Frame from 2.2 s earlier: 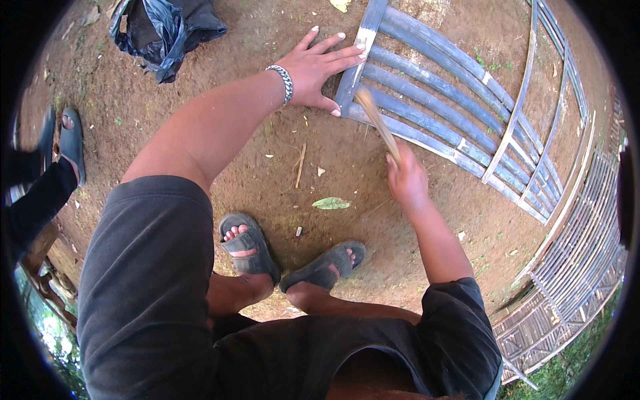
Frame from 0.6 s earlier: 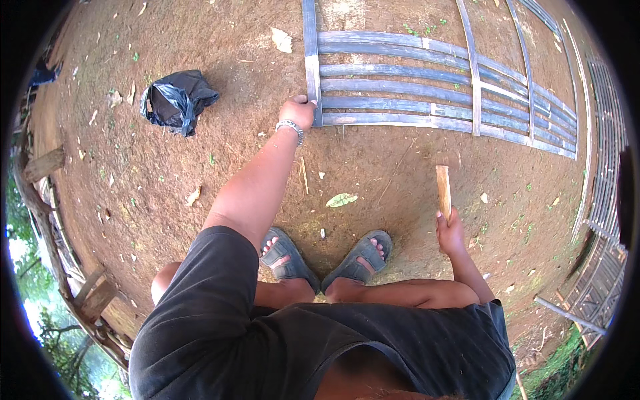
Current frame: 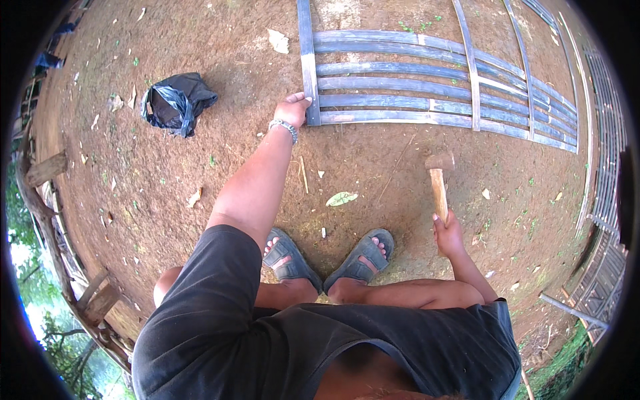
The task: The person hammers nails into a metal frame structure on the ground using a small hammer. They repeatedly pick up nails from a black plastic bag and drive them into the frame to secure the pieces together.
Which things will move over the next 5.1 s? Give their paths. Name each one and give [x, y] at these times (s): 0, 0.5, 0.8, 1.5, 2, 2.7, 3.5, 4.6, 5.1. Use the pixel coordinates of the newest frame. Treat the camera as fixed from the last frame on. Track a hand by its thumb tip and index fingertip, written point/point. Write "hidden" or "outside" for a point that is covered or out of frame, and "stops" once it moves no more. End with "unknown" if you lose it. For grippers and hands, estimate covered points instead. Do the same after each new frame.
small wooden-handled hatchet hammer: [437, 183] [431, 181] [427, 181] [426, 181] [422, 183] [417, 183] [402, 182] stops
left hand: [310, 97]/[312, 94] [309, 97]/[313, 96] [310, 96]/[313, 94] [309, 98]/[302, 93] [309, 84]/[305, 82] [308, 87]/[303, 87] [309, 88]/[295, 96] [197, 104]/[195, 108] [202, 111]/[197, 108]
right hand: [434, 217]/[437, 219] [430, 216]/[433, 217] [427, 216]/[430, 216] [426, 214]/[429, 216] [422, 217]/[426, 219] [421, 215]/[425, 214] [412, 197]/[411, 174] [321, 111]/[326, 86] [314, 109]/[321, 85]

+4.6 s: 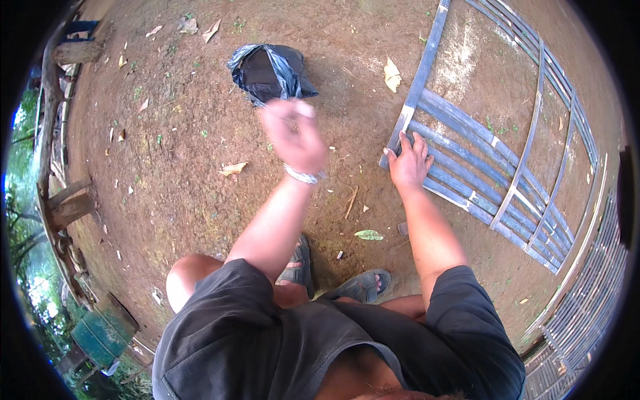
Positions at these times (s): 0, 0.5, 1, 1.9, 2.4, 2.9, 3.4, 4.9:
small wooden-handled hatchet hammer: [404, 229] [404, 229] [404, 229] [404, 229] [404, 229] [404, 229] [404, 229] [424, 180]
small metal nail: hidden hidden hidden [377, 129] [391, 129] [392, 131] stops
left hand: [311, 101]/[307, 103] [272, 85]/[268, 78] [238, 63]/[233, 61] [387, 129]/[386, 124] [394, 133]/[392, 128] [393, 133]/[393, 129] stops
right hand: [389, 153]/[404, 134] [386, 149]/[401, 131] [383, 149]/[397, 131] [385, 149]/[412, 130] [387, 149]/[408, 130] [389, 150]/[408, 130] [391, 150]/[408, 131] [411, 215]/[422, 199]

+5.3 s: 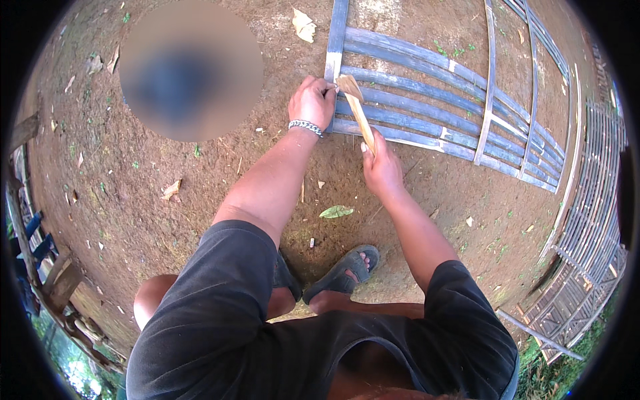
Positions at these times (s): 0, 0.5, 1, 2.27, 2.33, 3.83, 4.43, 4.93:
small wooden-handled hatchet hammer: [358, 110] [360, 110] [369, 84] [368, 110] [372, 110] [360, 109] [362, 109] [387, 123]
left hand: [333, 90]/[329, 89] [333, 90]/[329, 90] [334, 90]/[329, 89] [327, 113]/[335, 64] unknown
right hand: [367, 149]/[374, 127] [368, 149]/[375, 128] [348, 130]/[372, 107] [369, 154]/[376, 131] [369, 151]/[378, 128] [369, 146]/[376, 125] [371, 143]/[376, 128] [407, 119]/[402, 108]

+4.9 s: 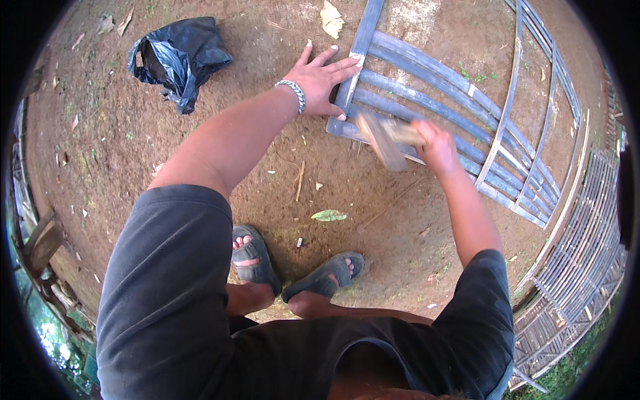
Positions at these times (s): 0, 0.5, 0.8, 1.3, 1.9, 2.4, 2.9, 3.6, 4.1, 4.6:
small wooden-handled hatchet hammer: [395, 136] [399, 128] [395, 134] [389, 96] [388, 124] [379, 116] [413, 155] [379, 112] [427, 134] [403, 206]
right hand: [415, 135]/[413, 124] [418, 112]/[412, 102] [417, 112]/[412, 104] [414, 122]/[414, 112] [384, 160]/[396, 141] [384, 152]/[395, 139] [384, 155]/[392, 142] [381, 149]/[393, 146] [418, 171]/[429, 168] [417, 231]/[422, 218]

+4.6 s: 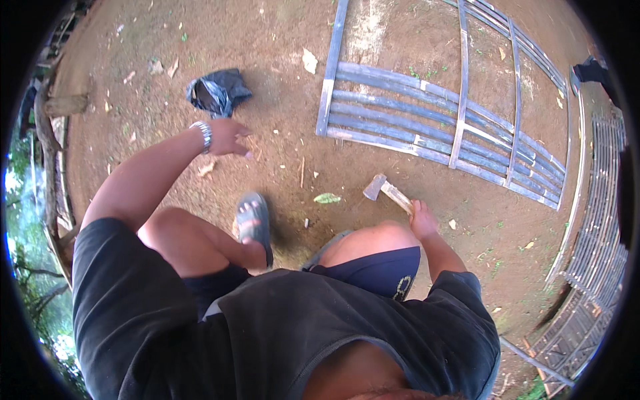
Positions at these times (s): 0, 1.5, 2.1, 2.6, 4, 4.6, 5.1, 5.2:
small wooden-handled hatchet hammer: [392, 193] [402, 172] stops
small metal nail: hidden hidden hidden hidden hidden [181, 123] [299, 138] [309, 135]
left hand: [248, 157]/[248, 130] [229, 105]/[224, 102] [222, 105]/[217, 102] [216, 106]/[210, 103] [204, 109]/[202, 109] [176, 119]/[177, 121] [295, 138]/[293, 135] [307, 137]/[305, 134]
right hand: [411, 215]/[413, 203] [331, 166]/[341, 160] [330, 175]/[339, 169] [334, 181]/[341, 177] [329, 114]/[348, 97] [326, 113]/[348, 98] stops

